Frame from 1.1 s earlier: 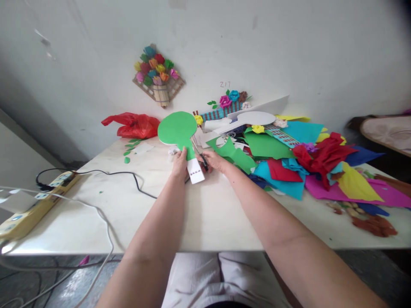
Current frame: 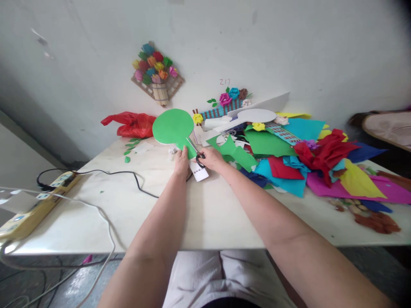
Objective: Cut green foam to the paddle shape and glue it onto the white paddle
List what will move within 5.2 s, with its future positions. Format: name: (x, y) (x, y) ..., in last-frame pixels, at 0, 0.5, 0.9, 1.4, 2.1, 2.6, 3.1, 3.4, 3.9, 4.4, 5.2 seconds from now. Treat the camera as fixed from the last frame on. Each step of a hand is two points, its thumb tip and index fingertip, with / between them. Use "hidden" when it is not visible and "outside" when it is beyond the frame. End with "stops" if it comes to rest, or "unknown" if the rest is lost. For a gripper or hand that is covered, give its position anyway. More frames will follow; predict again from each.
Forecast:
white paddle with green foam face: (179, 136) (179, 136) (179, 135) (180, 136) (183, 137) (184, 137) (183, 136) (183, 136) (185, 135) (192, 138) (190, 132)
black-handled scissors: (196, 153) (197, 153) (197, 151) (202, 150) (202, 152) (202, 152) (202, 153) (202, 153) (206, 151) stops
left hand: (186, 146)/(189, 146) (186, 146)/(188, 146) (186, 146)/(187, 147) (188, 146)/(189, 148) (188, 146)/(191, 149) (189, 146)/(191, 149) (191, 146)/(191, 148) (192, 147)/(191, 148) (195, 148)/(194, 147) (188, 146)/(196, 147) (187, 145)/(195, 146)
right hand: (193, 160)/(199, 157) (193, 160)/(198, 158) (194, 159)/(197, 157) (196, 155)/(199, 152) (198, 156)/(199, 153) (199, 155)/(199, 153) (198, 156)/(198, 154) (196, 155)/(199, 155) (197, 151)/(203, 150) (195, 152)/(201, 149) (198, 149)/(204, 147)

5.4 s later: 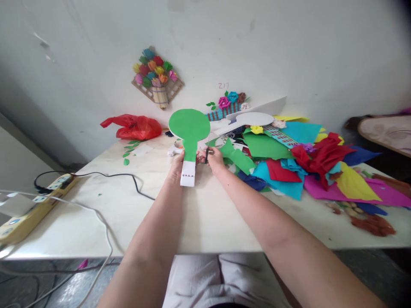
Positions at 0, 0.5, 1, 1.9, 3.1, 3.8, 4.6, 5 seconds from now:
white paddle with green foam face: (189, 135) (191, 136) (193, 137) (181, 130) (168, 135) (164, 135) stops
black-handled scissors: (207, 151) (210, 150) (211, 151) (204, 151) (192, 160) (191, 162) (185, 163) (184, 163)
left hand: (186, 149)/(194, 150) (187, 150)/(195, 148) (188, 151)/(196, 148) (186, 147)/(185, 146) (176, 148)/(173, 144) (170, 149)/(167, 147) (168, 149)/(167, 147) unknown
right hand: (200, 150)/(205, 149) (203, 150)/(208, 149) (205, 150)/(208, 149) (200, 152)/(201, 152) (191, 167)/(190, 166) (187, 171)/(192, 171) (180, 172)/(189, 170) (180, 172)/(187, 171)

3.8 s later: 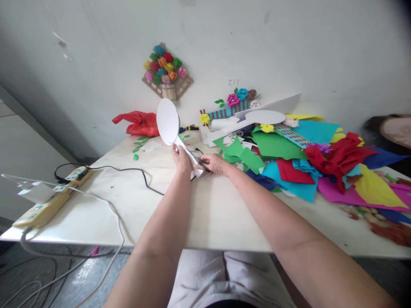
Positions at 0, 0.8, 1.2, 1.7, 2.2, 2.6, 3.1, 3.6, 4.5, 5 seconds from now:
right hand: (195, 167)/(200, 168) (189, 168)/(197, 167) (188, 168)/(195, 167) (187, 168)/(195, 168) (186, 168)/(194, 168) (191, 165)/(195, 165) (189, 165)/(194, 164) (193, 162)/(196, 161) stops

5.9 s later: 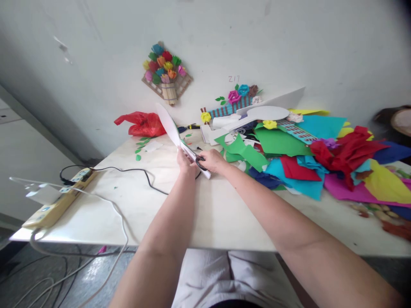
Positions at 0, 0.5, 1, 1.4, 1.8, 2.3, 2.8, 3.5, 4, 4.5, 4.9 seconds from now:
white paddle with green foam face: hidden hidden (175, 136) (174, 137) hidden hidden hidden (186, 136) (186, 135) (189, 135) (190, 134)
right hand: (192, 163)/(197, 161) (190, 165)/(197, 162) (195, 163)/(199, 161) (193, 163)/(198, 162) (191, 164)/(197, 163) (192, 163)/(198, 163) (196, 161)/(199, 161) (196, 159)/(200, 154) (195, 158)/(201, 155) (197, 157)/(201, 154) (198, 156)/(202, 154)

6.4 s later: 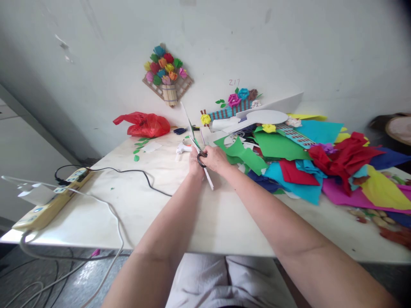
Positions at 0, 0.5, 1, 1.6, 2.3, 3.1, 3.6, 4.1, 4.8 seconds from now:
white paddle with green foam face: (193, 135) (194, 135) (196, 135) (197, 136) (195, 135) (200, 136) (203, 136) (207, 139) (206, 146)
black-handled scissors: (200, 152) (201, 151) (201, 150) (202, 150) (202, 150) (222, 145) (219, 158) (219, 163) (219, 163)
right hand: (200, 157)/(203, 155) (200, 155)/(204, 154) (200, 154)/(205, 154) (201, 154)/(205, 151) (200, 153)/(205, 152) (216, 149)/(218, 150) (218, 163)/(220, 161) (217, 151)/(219, 155) (211, 149)/(212, 153)

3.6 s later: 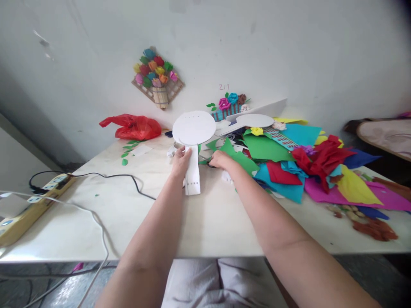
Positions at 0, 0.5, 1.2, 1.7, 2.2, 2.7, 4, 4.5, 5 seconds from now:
white paddle with green foam face: (193, 139) (198, 142) (196, 149) (195, 149) (195, 149) (196, 148) (188, 144) (191, 145) (199, 147)
left hand: (192, 148)/(189, 147) (195, 151)/(191, 150) (193, 150)/(194, 155) (194, 153)/(194, 154) (195, 152)/(194, 154) (196, 151)/(195, 154) (188, 150)/(189, 150) (188, 150)/(194, 152) (192, 150)/(200, 152)
right hand: (209, 166)/(211, 164) (208, 154)/(210, 158) (202, 152)/(203, 156) (201, 154)/(201, 158) (203, 153)/(202, 157) (203, 154)/(204, 158) (214, 145)/(211, 140) (220, 148)/(219, 140) (213, 140)/(214, 146)

